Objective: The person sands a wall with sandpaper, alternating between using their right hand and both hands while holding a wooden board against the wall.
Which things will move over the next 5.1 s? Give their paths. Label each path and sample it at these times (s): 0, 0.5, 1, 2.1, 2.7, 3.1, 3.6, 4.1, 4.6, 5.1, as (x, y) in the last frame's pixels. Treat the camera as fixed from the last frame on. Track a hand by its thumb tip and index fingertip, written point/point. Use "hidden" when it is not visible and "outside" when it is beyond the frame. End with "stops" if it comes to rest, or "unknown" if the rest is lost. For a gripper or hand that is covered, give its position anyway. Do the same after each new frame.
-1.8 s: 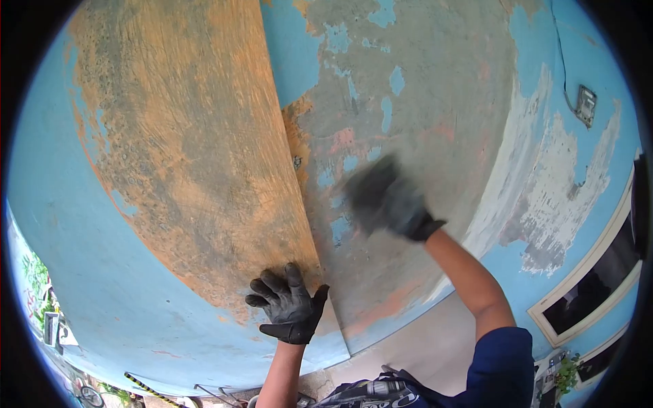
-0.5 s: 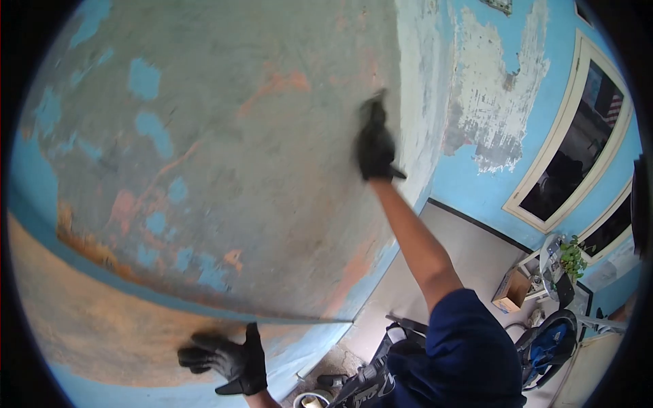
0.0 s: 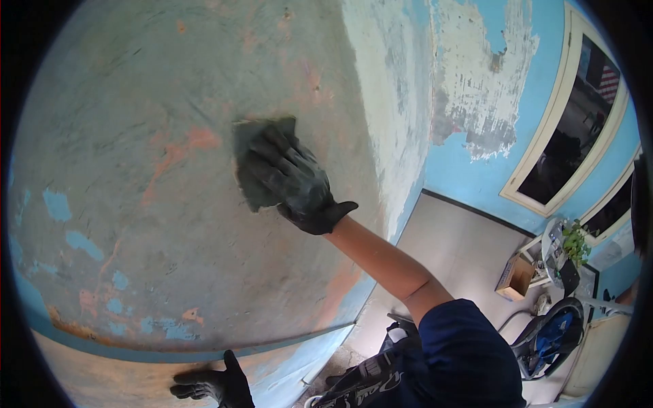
dark gray sandpaper sheet: (261, 158) (312, 135) (331, 143) (358, 172) (308, 189) (269, 182) (264, 262) (286, 132) (201, 305) (260, 160)
left hand: (225, 352)/(174, 372) (228, 349)/(178, 378) (228, 350)/(181, 384) (221, 374)/(211, 365) (222, 369)/(192, 376) (217, 354)/(180, 384) (223, 351)/(177, 384) (212, 384)/(163, 402) stops
right hand: (344, 170)/(330, 139) (329, 167)/(328, 145) (339, 173)/(339, 148) (346, 195)/(349, 182) (342, 205)/(346, 185) (302, 200)/(305, 180) (281, 249)/(273, 232) (283, 187)/(262, 177) (235, 242)/(217, 235) (255, 177)/(233, 167)

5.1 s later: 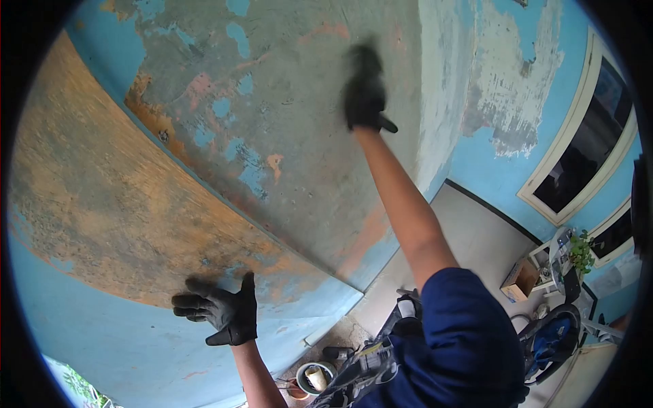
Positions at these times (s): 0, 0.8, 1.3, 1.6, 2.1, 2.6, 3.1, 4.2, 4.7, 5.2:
dark gray sandpaper sheet: (364, 63) (381, 54) (355, 121) (402, 103) (382, 116) (299, 214) (290, 176) (385, 155) (348, 157) (376, 142)
left hand: (246, 275)/(182, 283) (246, 277)/(184, 285) (257, 257)/(195, 282) (255, 262)/(198, 286) (255, 265)/(199, 281) (257, 260)/(201, 283) (254, 253)/(182, 248) unknown
right hand: (357, 74)/(342, 65) (375, 67)/(366, 52) (373, 129)/(362, 114) (378, 128)/(369, 118) (378, 136)/(372, 123) (349, 196)/(342, 181) (297, 183)/(283, 169) (377, 172)/(371, 157) (381, 148)/(377, 132) (379, 145)/(369, 140)

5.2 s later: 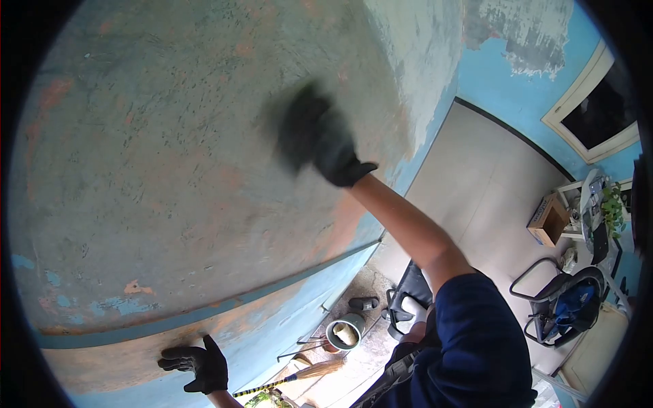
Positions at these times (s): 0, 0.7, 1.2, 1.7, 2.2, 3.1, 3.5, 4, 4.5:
dark gray sandpaper sheet: (300, 126) (300, 161) (361, 168) (319, 214) (278, 254) (349, 295) (360, 332) (416, 182) (345, 143)
left hand: (200, 343)/(168, 351) (211, 340)/(180, 345) (207, 335)/(174, 349) (207, 335)/(172, 350) (217, 333)/(176, 349) (264, 334)/(217, 336) (351, 331)/(353, 323) (243, 345)/(219, 341) (185, 314)/(154, 333)
right hand: (305, 131)/(287, 126) (327, 158)/(308, 141) (345, 163)/(345, 158) (304, 222)/(311, 211) (270, 272)/(274, 255) (358, 303)/(357, 300) (371, 339)/(360, 327) (414, 192)/(414, 185) (332, 159)/(334, 141)

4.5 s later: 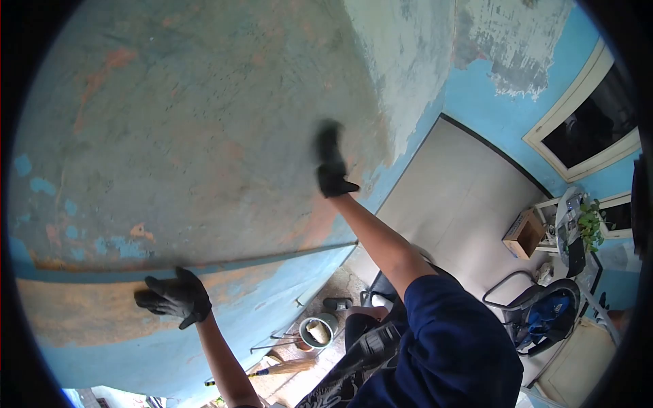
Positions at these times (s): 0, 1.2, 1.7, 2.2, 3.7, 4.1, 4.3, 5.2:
dark gray sandpaper sheet: (326, 141) (352, 114) (338, 103) (322, 142) (364, 147) (374, 146) (329, 169) (332, 188)
left hand: (175, 266)/(146, 278) (176, 262)/(152, 273) (175, 262)/(153, 270) (173, 267)/(161, 270) (240, 291)/(229, 298) (249, 288)/(231, 293) (241, 286)/(228, 292) (242, 286)/(233, 288)
right hand: (314, 153)/(318, 138) (343, 122)/(344, 116) (331, 130)/(332, 116) (331, 151)/(331, 135) (353, 155)/(355, 146) (366, 151)/(369, 141) (341, 181)/(345, 165) (333, 201)/(332, 195)

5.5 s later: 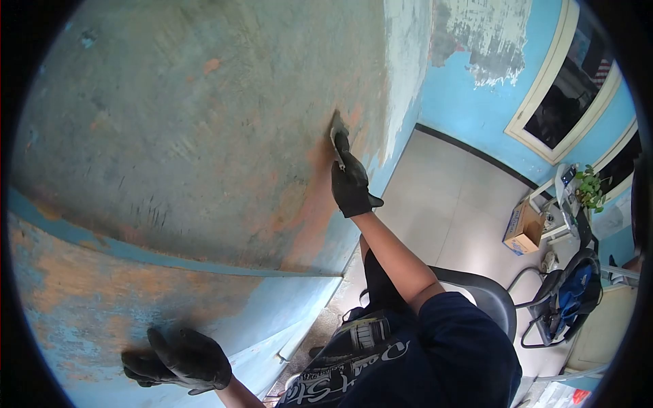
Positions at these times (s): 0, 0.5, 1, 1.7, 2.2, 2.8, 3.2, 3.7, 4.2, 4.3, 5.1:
dark gray sandpaper sheet: (338, 137) (333, 141) (333, 144) (370, 127) (387, 143) (377, 135) (373, 148) (303, 173) (356, 150) (349, 169) (310, 186)
left hand: (171, 329)/(146, 328) (175, 340)/(152, 334) (178, 344)/(155, 337) (213, 274)/(164, 291) (227, 250)/(188, 264) (238, 251)/(217, 257) (234, 256)/(223, 253) (227, 258)/(197, 268) (239, 255)/(226, 254) (236, 256)/(226, 255) (241, 261)/(227, 254)
right hand: (334, 166)/(336, 156) (333, 170)/(335, 159) (333, 170)/(335, 159) (365, 143)/(365, 132) (379, 145)/(380, 134) (374, 146)/(380, 138) (375, 160)/(372, 156) (343, 167)/(342, 155) (357, 174)/(357, 156) (356, 182)/(354, 166) (327, 198)/(326, 183)

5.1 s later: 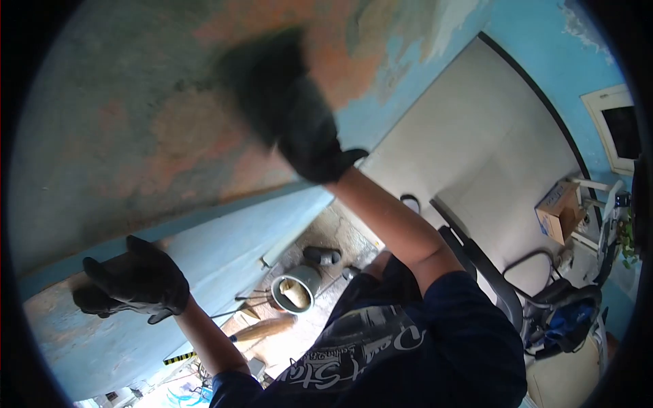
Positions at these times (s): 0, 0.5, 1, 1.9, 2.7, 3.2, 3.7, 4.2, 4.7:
dark gray sandpaper sheet: (263, 84) (232, 109) (306, 65) (348, 264) (195, 168) (268, 186) (263, 186) (264, 167) (261, 163)
left hand: (126, 236)/(86, 256) (133, 239)/(88, 255) (147, 236)/(104, 245) (332, 293)/(332, 266) (230, 147)/(173, 175) (264, 155)/(246, 180) (271, 140)/(249, 162) (284, 138)/(271, 156) (282, 144)/(273, 156)
right hand: (295, 104)/(295, 78) (254, 111)/(239, 89) (262, 112)/(258, 74) (377, 262)/(369, 257) outside unknown

